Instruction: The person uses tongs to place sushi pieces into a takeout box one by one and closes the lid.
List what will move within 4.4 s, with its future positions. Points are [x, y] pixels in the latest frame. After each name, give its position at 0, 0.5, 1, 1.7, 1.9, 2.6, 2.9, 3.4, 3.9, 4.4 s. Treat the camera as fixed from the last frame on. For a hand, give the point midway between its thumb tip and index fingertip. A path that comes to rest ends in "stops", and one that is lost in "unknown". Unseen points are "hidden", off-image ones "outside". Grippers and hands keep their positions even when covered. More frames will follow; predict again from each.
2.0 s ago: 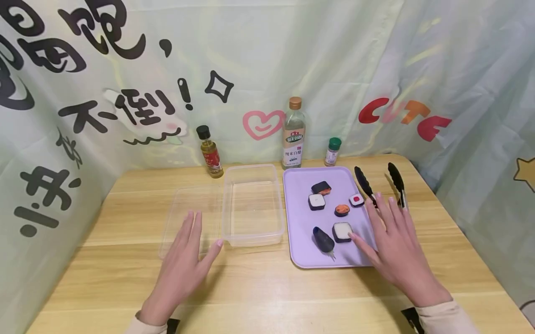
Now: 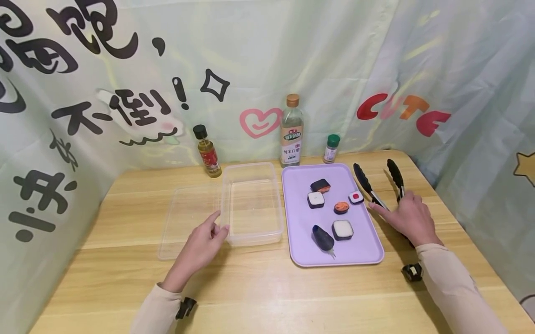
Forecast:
black-tipped metal tongs: [388, 197] [387, 196] [393, 194] [394, 205] [390, 209] [387, 216] [385, 215] [385, 213] [385, 212] [376, 199]
small sushi roll with red center: [356, 197] [356, 197] [356, 197] [356, 197] [356, 197] [356, 197] [356, 197] [356, 196] [356, 194] [347, 182]
right hand: [395, 203] [395, 199] [402, 198] [403, 211] [401, 217] [399, 223] [396, 224] [396, 223] [398, 220] [390, 207]

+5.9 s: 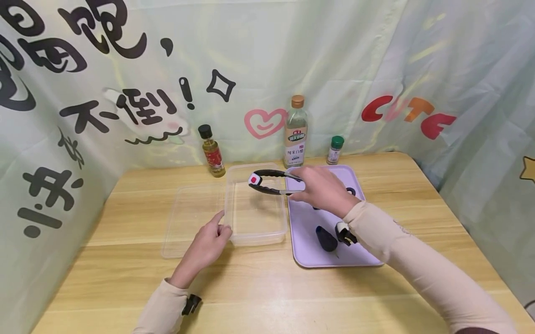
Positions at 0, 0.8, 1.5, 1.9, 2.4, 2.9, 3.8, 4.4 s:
black-tipped metal tongs: [281, 183] [263, 191] [262, 194] [268, 187] [299, 177] [340, 190] [370, 216] [371, 218]
small sushi roll with red center: [254, 180] [240, 194] [246, 198] stops
right hand: [295, 186] [275, 197] [276, 201] [279, 191] [312, 182] [353, 196] [384, 223] [385, 225]

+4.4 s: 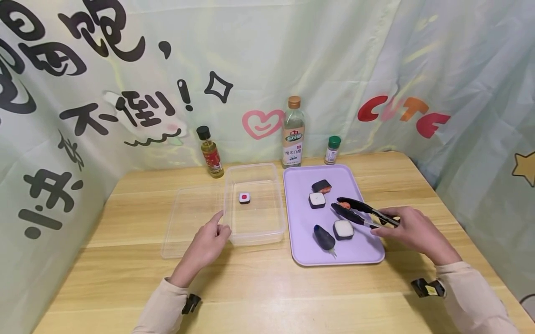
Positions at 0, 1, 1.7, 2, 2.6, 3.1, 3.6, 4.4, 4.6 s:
black-tipped metal tongs: [368, 216] [364, 205] [339, 185] [325, 181] [291, 185] [269, 195] [258, 202] stops
small oval sushi with orange topping: [344, 206] [340, 196] [313, 179] [298, 177] [268, 185] [250, 196] [241, 205] [240, 209] [242, 211]
right hand: [382, 223] [379, 211] [353, 191] [337, 187] [304, 189] [283, 197] [270, 203] stops

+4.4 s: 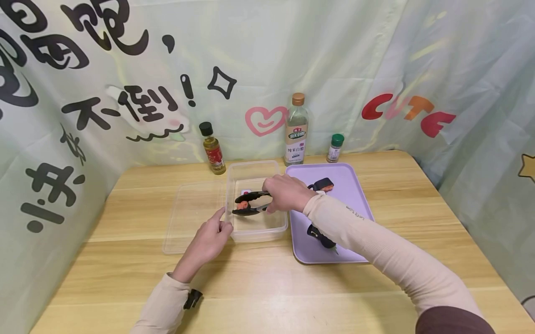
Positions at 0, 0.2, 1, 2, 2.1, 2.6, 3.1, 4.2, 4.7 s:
black-tipped metal tongs: [257, 202] [258, 201] [280, 182] [341, 192] [346, 194] [350, 202] [350, 203] [346, 207] [346, 205]
right hand: [271, 206] [271, 204] [293, 186] [355, 198] [358, 200] [364, 208] [364, 210] [359, 213] [360, 211]

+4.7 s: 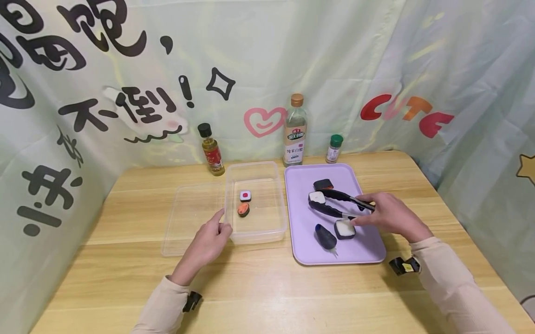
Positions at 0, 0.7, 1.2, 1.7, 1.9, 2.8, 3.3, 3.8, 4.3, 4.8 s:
black-tipped metal tongs: [345, 206] [342, 191] [331, 181] [309, 178] [302, 180] [281, 188] [277, 193] [277, 196] [279, 192] [297, 176]
square white rice sushi roll: [317, 198] [312, 184] [300, 176] [279, 176] [272, 179] [257, 192] [255, 198] [257, 202] stops
right hand: [359, 212] [356, 197] [346, 186] [324, 183] [316, 183] [294, 191] [292, 199] [291, 200] [293, 197] [308, 181]

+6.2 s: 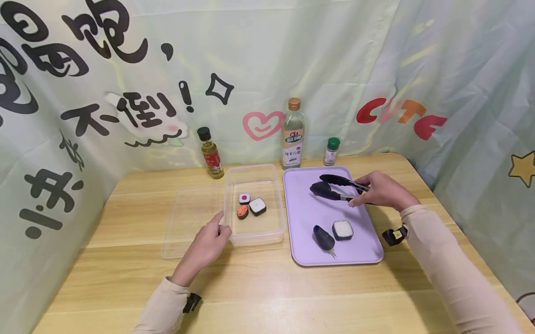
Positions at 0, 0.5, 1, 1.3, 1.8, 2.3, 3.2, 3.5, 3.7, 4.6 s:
black-tipped metal tongs: [344, 190] [345, 194] [346, 192] [344, 190] [338, 186] [320, 181] [283, 195] [275, 203] [271, 207] [265, 216]
tall seaweed-wrapped sushi with orange end: [321, 187] [321, 187] [322, 187] [322, 185] [315, 182] [295, 178] [258, 198] [252, 207] [249, 213] [247, 224]
right hand: [356, 195] [356, 199] [357, 197] [357, 195] [350, 189] [335, 185] [296, 197] [289, 204] [284, 208] [277, 218]

